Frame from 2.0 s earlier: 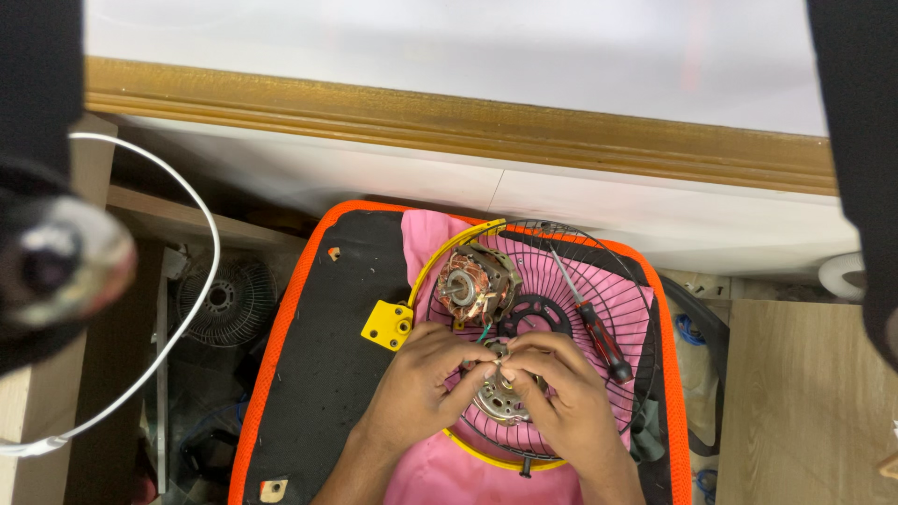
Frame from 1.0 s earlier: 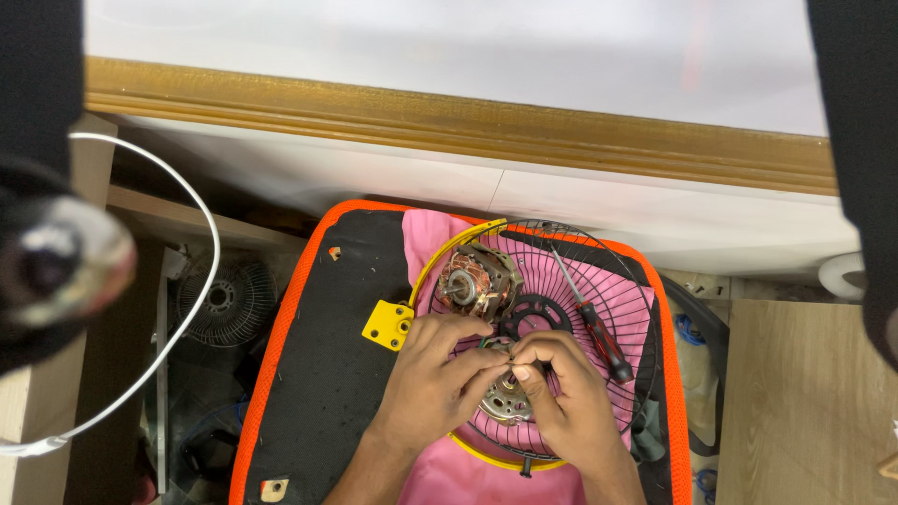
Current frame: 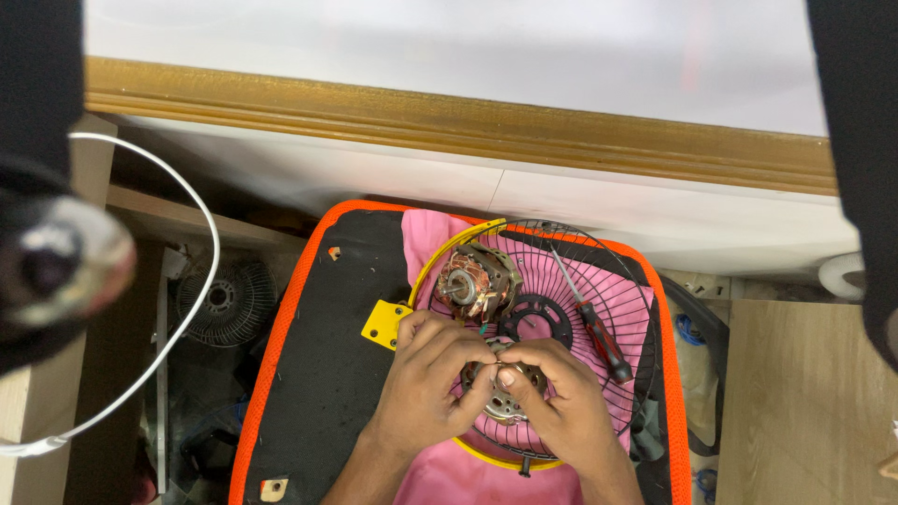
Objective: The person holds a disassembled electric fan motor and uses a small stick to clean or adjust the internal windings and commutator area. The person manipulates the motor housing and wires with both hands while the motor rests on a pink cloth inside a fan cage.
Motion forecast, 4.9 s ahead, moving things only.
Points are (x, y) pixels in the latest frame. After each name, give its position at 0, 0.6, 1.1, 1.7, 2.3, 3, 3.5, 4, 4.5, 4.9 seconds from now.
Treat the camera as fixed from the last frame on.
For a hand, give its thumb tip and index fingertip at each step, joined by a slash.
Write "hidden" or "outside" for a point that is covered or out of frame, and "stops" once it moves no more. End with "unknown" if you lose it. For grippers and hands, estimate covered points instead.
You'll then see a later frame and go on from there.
right hand: (504, 376)/(505, 357) (514, 367)/(510, 358) (519, 357)/(518, 350) (518, 377)/(514, 366) (503, 378)/(509, 361) (498, 380)/(502, 370) stops

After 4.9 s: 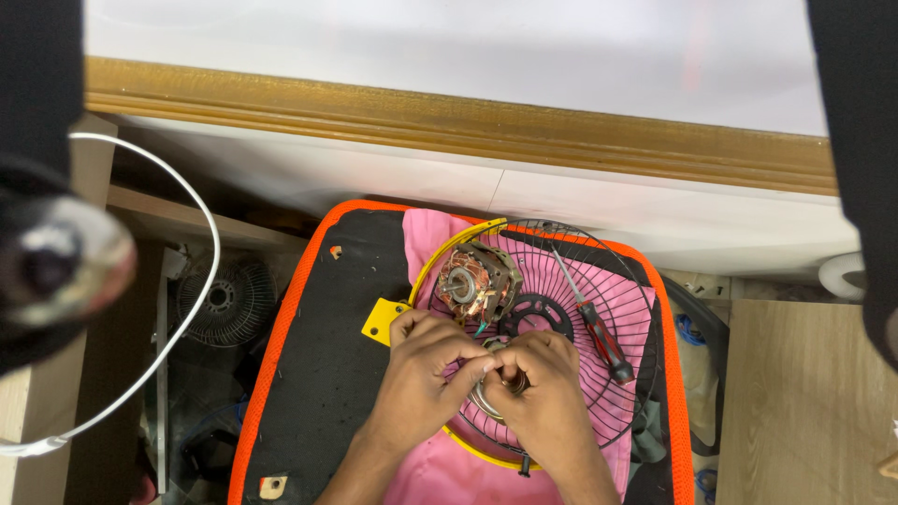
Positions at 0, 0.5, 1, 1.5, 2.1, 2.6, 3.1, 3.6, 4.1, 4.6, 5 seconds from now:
left hand: (491, 364)/(483, 361) (482, 364)/(482, 353) (482, 373)/(484, 358) (484, 364)/(479, 359) (472, 357)/(474, 355) (471, 355)/(473, 358) (474, 362)/(481, 354) (481, 380)/(489, 369) (478, 386)/(480, 382) (483, 375)/(481, 363) (486, 371)/(482, 358)
right hand: (491, 376)/(497, 367) (498, 364)/(503, 356) (498, 371)/(503, 362) (485, 377)/(499, 349) (483, 377)/(499, 350) (489, 379)/(504, 354) (494, 379)/(506, 359) (493, 387)/(504, 363) (488, 395)/(498, 372) (493, 387)/(501, 362) (491, 380)/(504, 346)

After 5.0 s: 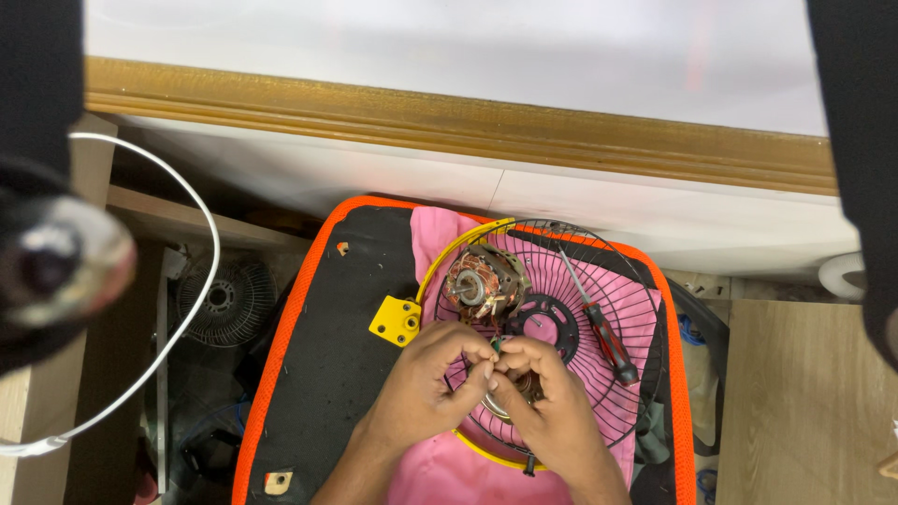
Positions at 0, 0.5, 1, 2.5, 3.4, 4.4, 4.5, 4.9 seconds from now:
left hand: (488, 371)/(484, 359) (498, 381)/(495, 368) (496, 379)/(493, 367) (483, 377)/(480, 371) (464, 372)/(464, 366) (475, 382)/(473, 373) stops
right hand: (493, 381)/(506, 347) (498, 390)/(511, 361) (496, 386)/(510, 359) (492, 393)/(494, 381) (482, 390)/(482, 374) stops

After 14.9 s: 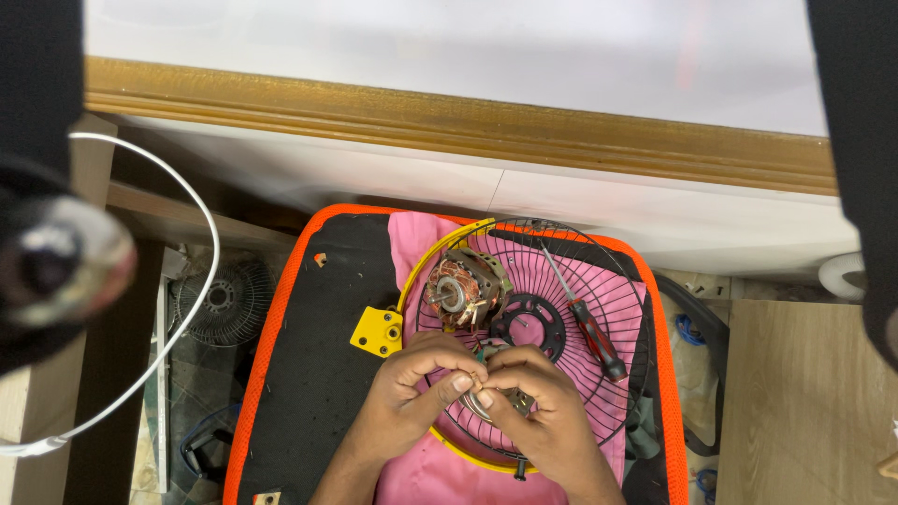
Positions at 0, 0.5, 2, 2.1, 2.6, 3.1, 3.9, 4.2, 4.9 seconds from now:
left hand: (472, 381)/(476, 376) (478, 384)/(480, 375) (481, 386)/(483, 375) (476, 386)/(484, 369) (482, 388)/(488, 379) (480, 381)/(488, 370) (499, 385)/(496, 365) (498, 383)/(494, 366) (494, 385)/(489, 376)
right hand: (480, 397)/(482, 386) (482, 394)/(480, 382) (484, 391)/(486, 380) (482, 392)/(484, 381) (481, 392)/(483, 381) (485, 389)/(482, 374) (509, 375)/(510, 360) (517, 377)/(524, 363) (506, 386)/(507, 374)

